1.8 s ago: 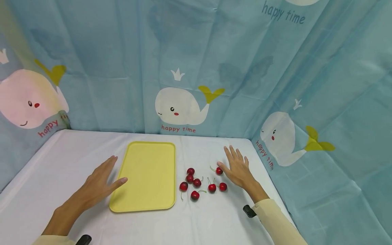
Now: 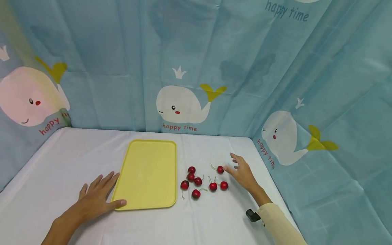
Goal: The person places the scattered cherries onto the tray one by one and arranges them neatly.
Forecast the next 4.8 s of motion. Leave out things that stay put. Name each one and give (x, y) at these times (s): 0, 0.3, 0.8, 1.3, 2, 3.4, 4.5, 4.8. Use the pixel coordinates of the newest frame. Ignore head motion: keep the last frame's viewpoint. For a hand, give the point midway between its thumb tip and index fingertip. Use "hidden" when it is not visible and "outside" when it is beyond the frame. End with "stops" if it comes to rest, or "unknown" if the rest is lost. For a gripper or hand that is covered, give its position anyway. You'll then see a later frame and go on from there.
red cherry with stem: (220, 169) (220, 169) (220, 169) (221, 169) (220, 169) (198, 165) (179, 167) (174, 166)
right hand: (223, 162) (220, 164) (217, 168) (216, 170) (216, 170) (193, 166) (174, 167) (168, 167)

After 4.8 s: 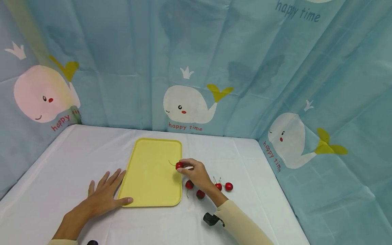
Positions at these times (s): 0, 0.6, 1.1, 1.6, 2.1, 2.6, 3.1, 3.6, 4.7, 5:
red cherry with stem: (179, 165) (173, 165) (168, 167) (160, 167) (158, 167) (155, 168) (150, 168) (147, 168) stops
right hand: (174, 166) (168, 166) (162, 167) (154, 168) (151, 168) (147, 168) (143, 169) stops

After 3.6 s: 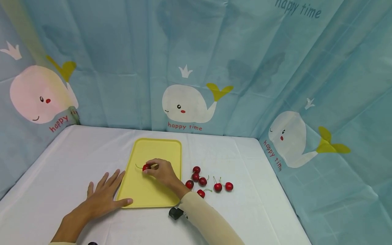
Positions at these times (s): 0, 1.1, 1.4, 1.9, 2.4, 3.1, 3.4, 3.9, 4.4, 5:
right hand: (139, 169) (139, 171) (141, 171) (146, 168) (156, 165) (182, 163) (192, 165) (205, 168) (217, 173) (224, 180)

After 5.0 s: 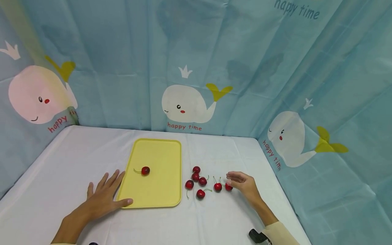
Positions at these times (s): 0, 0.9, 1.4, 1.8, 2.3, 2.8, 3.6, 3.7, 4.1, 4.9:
red cherry with stem: (228, 186) (230, 185) (230, 185) (230, 184) (227, 182) (223, 181) (211, 180) (209, 181) (198, 188) (198, 216)
right hand: (224, 179) (223, 185) (223, 186) (223, 186) (222, 184) (217, 182) (205, 182) (203, 182) (196, 184) (192, 203)

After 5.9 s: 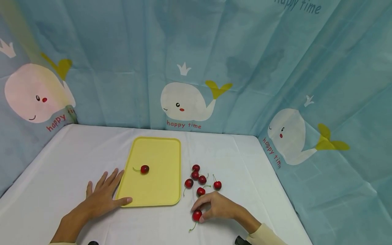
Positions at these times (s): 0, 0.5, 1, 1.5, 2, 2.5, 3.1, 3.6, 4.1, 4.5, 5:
red cherry with stem: (197, 215) (197, 216) (197, 213) (194, 205) (189, 192) (182, 184) (171, 179) (164, 180) (155, 181) (151, 179) (146, 178)
right hand: (191, 219) (191, 220) (191, 217) (188, 207) (183, 193) (176, 185) (165, 180) (156, 180) (147, 183) (143, 180) (138, 180)

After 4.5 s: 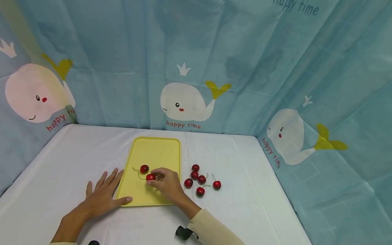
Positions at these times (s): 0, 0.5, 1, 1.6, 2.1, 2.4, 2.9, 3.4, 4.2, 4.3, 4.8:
red cherry with stem: (151, 178) (146, 178) (144, 178) (142, 178) stops
right hand: (143, 180) (137, 180) (136, 180) (134, 181) (135, 181) (134, 181) (136, 180) (141, 179) (165, 175) (169, 175) (185, 173)

